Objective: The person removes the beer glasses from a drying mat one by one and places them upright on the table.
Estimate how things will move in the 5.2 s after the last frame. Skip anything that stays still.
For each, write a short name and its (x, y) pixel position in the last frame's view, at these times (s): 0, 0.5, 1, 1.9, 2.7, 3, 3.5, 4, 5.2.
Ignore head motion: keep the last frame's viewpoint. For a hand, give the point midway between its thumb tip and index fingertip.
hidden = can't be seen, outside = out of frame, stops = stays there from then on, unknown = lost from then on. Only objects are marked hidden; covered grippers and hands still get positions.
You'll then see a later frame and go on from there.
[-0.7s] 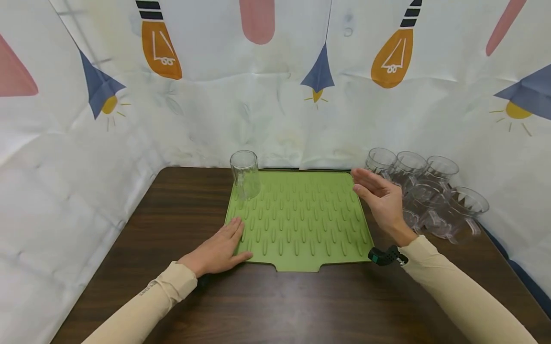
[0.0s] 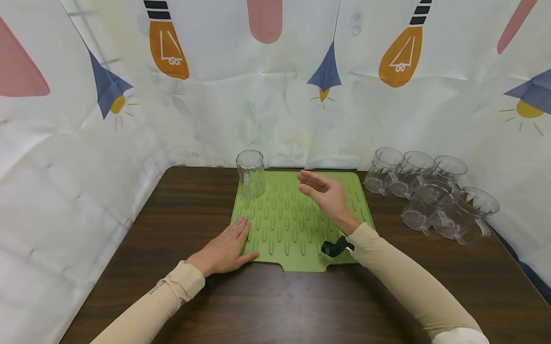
clear glass beer mug: (251, 174) (251, 174) (251, 174) (252, 173) (271, 169) (276, 169) (288, 171) (304, 176) (321, 193)
right hand: (294, 181) (263, 186) (242, 188) (236, 191) (262, 187) (271, 188) (287, 193) (305, 198) (328, 221)

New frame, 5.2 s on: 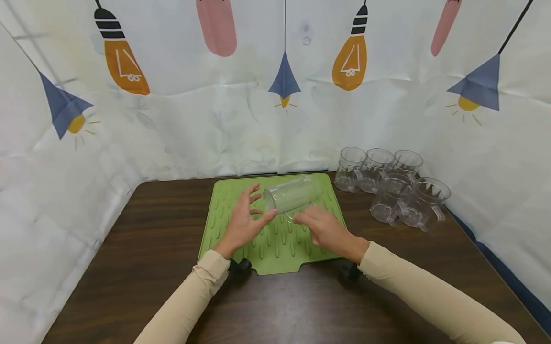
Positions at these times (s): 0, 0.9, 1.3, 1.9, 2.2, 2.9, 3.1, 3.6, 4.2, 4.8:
clear glass beer mug: (290, 195) (291, 198) (289, 196) (289, 192) (289, 191) (294, 189) (295, 190) (298, 188) (301, 184) (312, 179)
left hand: (260, 197) (270, 203) (268, 201) (267, 198) (267, 196) (271, 193) (273, 193) (275, 192) (274, 192) (260, 202)
right hand: (296, 222) (292, 225) (293, 220) (315, 205) (314, 206) (307, 210) (306, 209) (311, 207) (316, 200) (325, 194)

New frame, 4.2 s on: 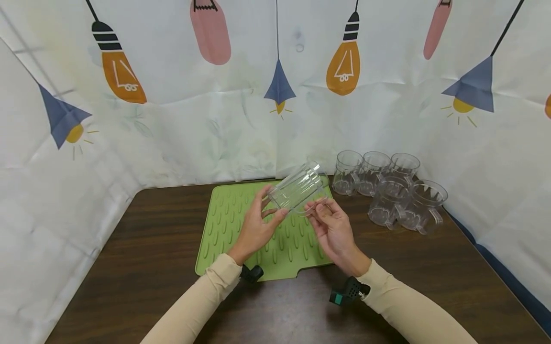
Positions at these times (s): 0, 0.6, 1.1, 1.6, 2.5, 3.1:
clear glass beer mug: (296, 188) (307, 183) (326, 179) (338, 188) (355, 201) (359, 203)
left hand: (270, 197) (256, 206) (244, 220) (230, 232) (217, 246) unknown
right hand: (311, 204) (320, 198) (335, 198) (344, 207) (359, 222) (362, 226)

